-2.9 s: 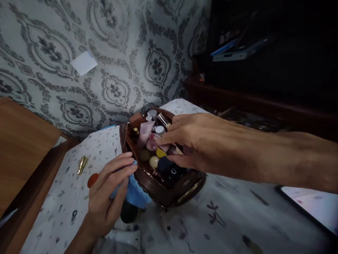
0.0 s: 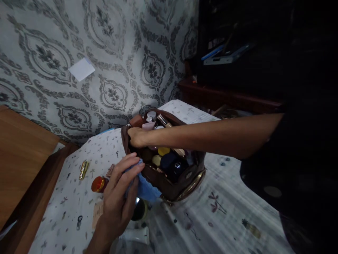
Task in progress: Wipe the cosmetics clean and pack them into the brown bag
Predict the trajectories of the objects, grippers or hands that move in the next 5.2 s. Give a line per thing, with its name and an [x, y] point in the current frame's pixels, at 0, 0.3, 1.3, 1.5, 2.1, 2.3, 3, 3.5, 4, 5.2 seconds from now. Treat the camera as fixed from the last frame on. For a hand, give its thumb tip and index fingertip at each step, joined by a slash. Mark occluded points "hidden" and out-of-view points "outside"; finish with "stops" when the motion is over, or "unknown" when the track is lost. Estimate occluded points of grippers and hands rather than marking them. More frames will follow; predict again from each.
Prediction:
blue cleaning cloth: [146, 188] [146, 187] [146, 188] [143, 188] [142, 189] [142, 191] [143, 189] [141, 189] [133, 205] hidden
pale pink tube: [148, 126] [148, 126] [148, 126] [148, 126] [145, 134] [145, 133] [140, 132] [136, 130] [135, 127] [135, 127]
left hand: [133, 178]/[144, 166] [133, 178]/[143, 166] [133, 178]/[144, 166] [134, 179]/[144, 166] [134, 177]/[146, 165] [134, 178]/[145, 165] [135, 178]/[146, 165] [135, 176]/[147, 164] [126, 187]/[138, 171] unknown

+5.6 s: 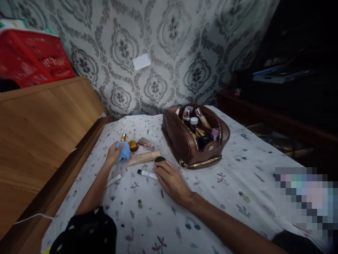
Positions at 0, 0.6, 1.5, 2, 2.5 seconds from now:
small gold bottle: hidden [158, 161] [162, 165] [163, 168] [162, 179]
right hand: [157, 173]/[152, 172] [163, 167]/[157, 155] [160, 168]/[159, 161] [158, 174]/[155, 162] [161, 176]/[155, 172]

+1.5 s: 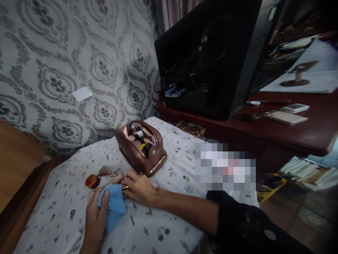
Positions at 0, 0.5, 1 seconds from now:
small gold bottle: [124, 188] [124, 191] [124, 203]
left hand: [108, 190]/[109, 191] [106, 191]/[106, 187] [110, 192]/[106, 184]
right hand: [124, 191]/[121, 184] [120, 200]/[115, 188] [116, 202]/[115, 199]

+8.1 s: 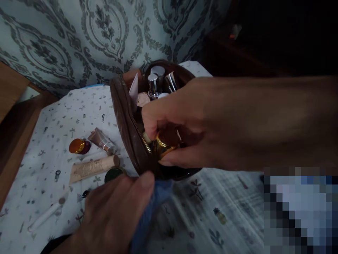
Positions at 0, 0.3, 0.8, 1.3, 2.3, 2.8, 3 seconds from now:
blue cleaning cloth: [152, 206] [146, 194] [144, 195] [145, 195] [141, 209] [92, 199] [72, 186]
small gold bottle: [168, 141] [152, 142] [158, 157] [159, 164] [160, 167] stops
left hand: [146, 201]/[157, 174] [133, 187]/[147, 162] [129, 185]/[145, 163] [133, 184]/[149, 161] [146, 208]/[155, 195] [90, 181]/[99, 174] [65, 175]/[73, 164]
right hand: [162, 147]/[166, 150] [157, 155]/[164, 159] [162, 165]/[160, 165] [161, 171]/[181, 177] [167, 108]/[171, 122] unknown

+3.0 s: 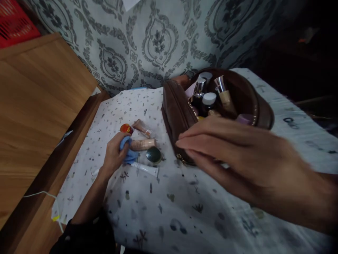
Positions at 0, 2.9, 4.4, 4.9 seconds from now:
blue cleaning cloth: [128, 150] [142, 164] [143, 180] [143, 187]
left hand: [127, 142]/[131, 137] [141, 165]/[140, 156] [145, 171]/[154, 169] [150, 187]/[156, 170]
right hand: [192, 145]/[179, 153] [145, 183]/[155, 168] [147, 171]/[149, 160] [149, 169]/[158, 166]

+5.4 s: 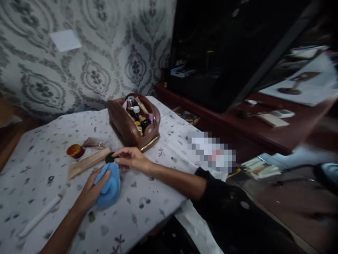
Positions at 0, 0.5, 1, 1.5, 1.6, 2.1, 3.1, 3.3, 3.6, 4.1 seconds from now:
blue cleaning cloth: [108, 186] [105, 187] [109, 182] [113, 169] [111, 168] [108, 172] [113, 161] [124, 148] [133, 132] [130, 132]
white tube with black cap: [114, 168] [114, 170] [113, 162] [112, 154] [110, 152] [117, 170] [120, 153] [132, 143] [161, 114] [165, 86]
left hand: [110, 170]/[108, 169] [106, 170]/[103, 166] [112, 166]/[108, 162] [107, 151]/[106, 154] [104, 150]/[104, 153] [100, 151]/[99, 152] [104, 137]/[104, 141] [116, 126]/[117, 130] [130, 126]/[135, 119] [132, 129]/[136, 122]
right hand: [113, 161]/[112, 159] [113, 165]/[116, 162] [116, 162]/[114, 161] [110, 167]/[113, 161] [110, 166]/[114, 160] [110, 162]/[114, 168] [126, 166]/[122, 162] [139, 155]/[133, 153] [165, 120]/[157, 119] [160, 92]/[160, 86]

